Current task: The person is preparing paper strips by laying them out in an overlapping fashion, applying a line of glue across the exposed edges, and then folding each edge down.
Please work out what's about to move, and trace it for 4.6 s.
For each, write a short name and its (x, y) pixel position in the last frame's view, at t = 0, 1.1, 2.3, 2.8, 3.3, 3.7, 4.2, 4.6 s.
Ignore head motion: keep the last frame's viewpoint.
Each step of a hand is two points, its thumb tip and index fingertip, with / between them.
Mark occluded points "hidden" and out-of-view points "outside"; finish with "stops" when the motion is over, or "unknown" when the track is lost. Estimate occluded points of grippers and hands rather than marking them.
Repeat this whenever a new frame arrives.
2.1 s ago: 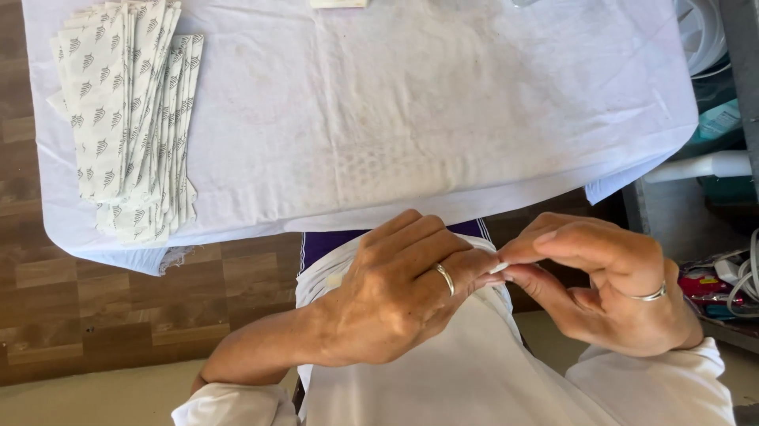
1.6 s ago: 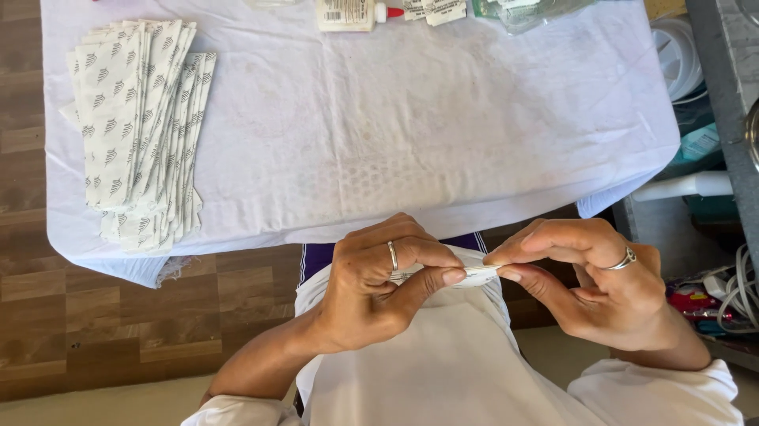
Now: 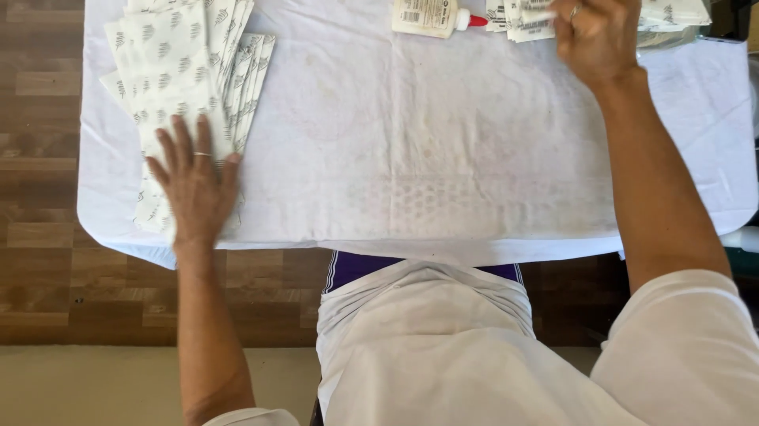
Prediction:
stack of leaf-print paper strips: (184, 101) (198, 138) stops
leaf-print paper strip: hidden (461, 124) (473, 137) (509, 133) (607, 135) (604, 147) stops
leaf-print paper strip: hidden (375, 123) (379, 125) (370, 113) (499, 133) (496, 141) (491, 146) (496, 139)
leaf-print paper strip: hidden (305, 115) (310, 130) stops
left hand: (236, 153)/(199, 114) (366, 194)/(365, 158) (461, 219)/(464, 216) (396, 208)/(410, 186) (499, 230)/(518, 203) (480, 233)/(484, 221) (482, 224)/(481, 220) (474, 223)/(485, 206)
right hand: (560, 23)/(548, 28) (474, 193)/(474, 173) (486, 220)/(491, 221) (509, 224)/(505, 211) (563, 222)/(564, 209) (496, 233)/(499, 223) (498, 223)/(507, 227) (519, 224)/(521, 221)

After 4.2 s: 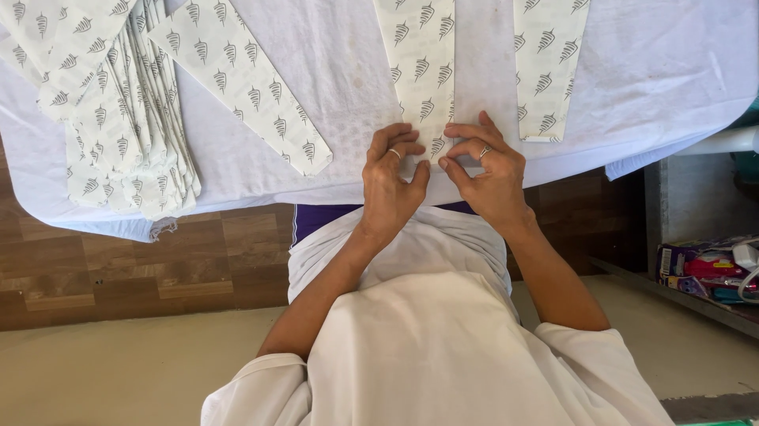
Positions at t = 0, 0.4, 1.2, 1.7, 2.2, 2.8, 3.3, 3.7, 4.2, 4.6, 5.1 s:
leaf-print paper strip: (548, 50) (548, 50) (714, 21) (719, 30) (714, 17) (707, 37) stops
leaf-print paper strip: (420, 65) (423, 55) (627, 29) (644, 18) (641, 36) stops
leaf-print paper strip: (241, 85) (241, 85) (241, 85) (241, 85) (241, 85) (430, 38) (443, 58) (445, 61) (443, 61) (443, 59) (487, 35)
left hand: (426, 159)/(422, 154) (417, 159)/(423, 137) (592, 137)/(622, 111) (626, 123)/(652, 91) (392, 106)/(394, 63) (456, 118)/(460, 97) (452, 167)/(451, 155) (452, 160)/(448, 157) (445, 154)/(438, 159) (444, 155)/(442, 146) (482, 148)/(500, 104)
right hand: (439, 155)/(449, 158) (464, 153)/(461, 149) (698, 110)/(699, 91) (711, 104)/(715, 85) (719, 110)/(725, 99) (479, 141)/(473, 130) (462, 166)/(463, 158) (461, 157)/(468, 159) (460, 154)/(468, 159) (465, 152)/(470, 150) (606, 121)/(607, 102)

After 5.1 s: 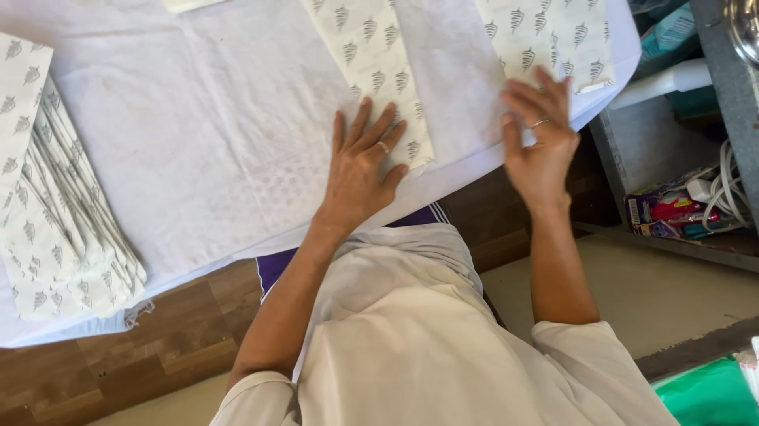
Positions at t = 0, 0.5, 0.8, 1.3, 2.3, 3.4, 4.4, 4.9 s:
leaf-print paper strip: (372, 65) (464, 45) (454, 38) (457, 35) (468, 48) stops
leaf-print paper strip: hidden hidden hidden hidden hidden (291, 86) (345, 87) (344, 91)
leaf-print paper strip: hidden hidden hidden hidden hidden (286, 157) (280, 139) (280, 139)
left hand: (403, 167)/(404, 124) (476, 144)/(492, 108) (476, 135)/(485, 100) (475, 130)/(485, 92) outside (240, 163)/(207, 130) (382, 186)/(377, 179) (374, 177)/(367, 174)
right hand: (504, 115)/(496, 100) (528, 106)/(529, 90) (527, 106)/(528, 88) (528, 106)/(529, 89) (481, 115)/(485, 97) (341, 177)/(324, 156) (390, 183)/(388, 175) (383, 175)/(392, 174)

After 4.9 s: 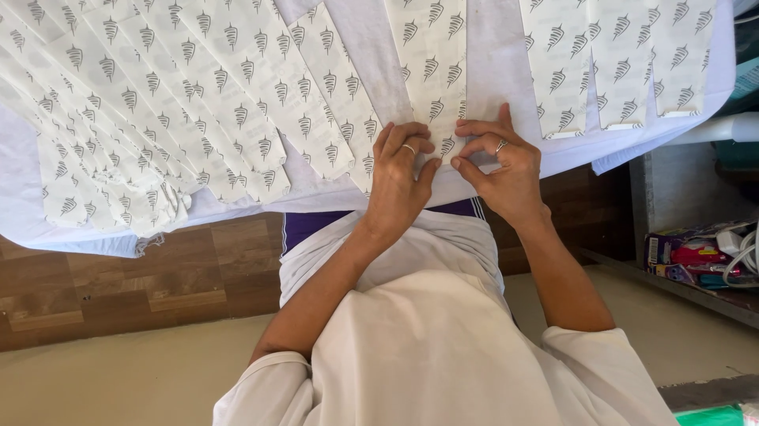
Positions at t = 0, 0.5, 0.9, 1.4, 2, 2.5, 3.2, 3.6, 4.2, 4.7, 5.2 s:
leaf-print paper strip: (432, 62) (452, 49) (500, 44) (505, 54) stops
leaf-print paper strip: (339, 95) (339, 95) (339, 95) (354, 95) (448, 61) (448, 59) (448, 60) (448, 62) (448, 56) (456, 63) (456, 63)
leaf-print paper strip: (294, 80) (294, 80) (294, 80) (294, 80) (294, 80) (294, 80) (294, 80) (294, 80) (305, 50) (396, 62) (399, 67)
left hand: (435, 158)/(430, 153) (453, 156)/(473, 128) (497, 143)/(520, 118) (394, 154)/(407, 123) (468, 129)/(474, 110) (464, 165)/(462, 155) (458, 152)/(455, 151) (446, 156)/(455, 147) (365, 154)/(377, 118) (416, 151)/(429, 123) (413, 174)/(410, 165)
right hand: (449, 156)/(460, 157) (551, 131)/(554, 110) (555, 131)/(563, 111) (513, 142)/(518, 125) (508, 144)/(511, 130) (473, 162)/(474, 156) (471, 154)/(478, 154) (477, 153)/(475, 147) (483, 153)/(460, 137) (479, 148)/(456, 128) (423, 169)/(428, 164)

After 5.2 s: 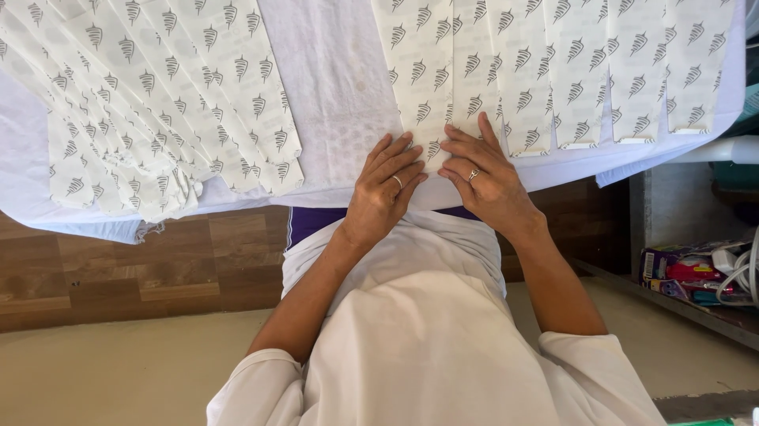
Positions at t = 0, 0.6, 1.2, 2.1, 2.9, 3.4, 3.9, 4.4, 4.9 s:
leaf-print paper strip: (259, 92) (259, 92) (379, 64) (367, 77) (366, 74) (365, 73) (353, 77) stops
leaf-print paper strip: hidden hidden (249, 95) (249, 95) (232, 96) (302, 73) (304, 88) (304, 89) (304, 82)
left hand: (427, 173)/(425, 164) (400, 157)/(410, 149) (380, 160)/(403, 128) (383, 180)/(380, 167) (281, 163)/(284, 127) (334, 150)/(342, 117) (334, 185)/(330, 177) (327, 169)/(327, 166) (259, 169)/(261, 130)
right hand: (437, 169)/(442, 163) (443, 158)/(441, 155) (449, 160)/(428, 146) (390, 177)/(394, 170) (397, 166)/(385, 160) (398, 166)/(381, 154) (345, 181)/(350, 173) (345, 168)/(353, 170) (353, 168)/(342, 163)

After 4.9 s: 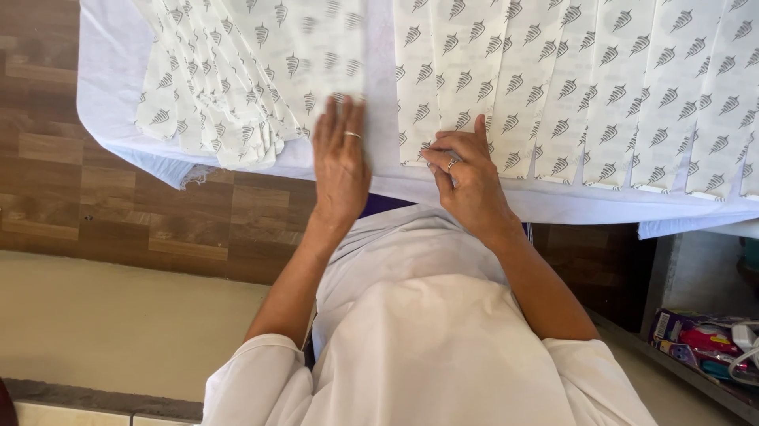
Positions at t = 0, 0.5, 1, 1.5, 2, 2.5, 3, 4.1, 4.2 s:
stack of leaf-print paper strips: (211, 69) (211, 69) (211, 69) (211, 69) (217, 68) (195, 69) (162, 60) (146, 77) (146, 77)
leaf-print paper strip: (328, 57) (373, 66) (372, 67) (372, 70) (367, 62) (367, 64) (368, 59) (370, 69) (370, 69)
leaf-print paper strip: hidden hidden hidden hidden hidden hidden (160, 54) (325, 64) (325, 64)
left hand: (346, 141)/(362, 104) (381, 156)/(378, 137) (373, 163)/(370, 155) (353, 147)/(363, 143) (336, 79)/(327, 38) (254, 77)/(245, 40) (191, 71)/(199, 26) (338, 154)/(337, 134) (338, 159)/(334, 138)
right hand: (433, 161)/(425, 154) (423, 158)/(413, 148) (380, 163)/(385, 161) (387, 155)/(387, 155) (388, 154)/(381, 158) (387, 154)/(382, 157) (388, 154)/(381, 155) (372, 152)/(361, 146) (356, 154)/(351, 147)

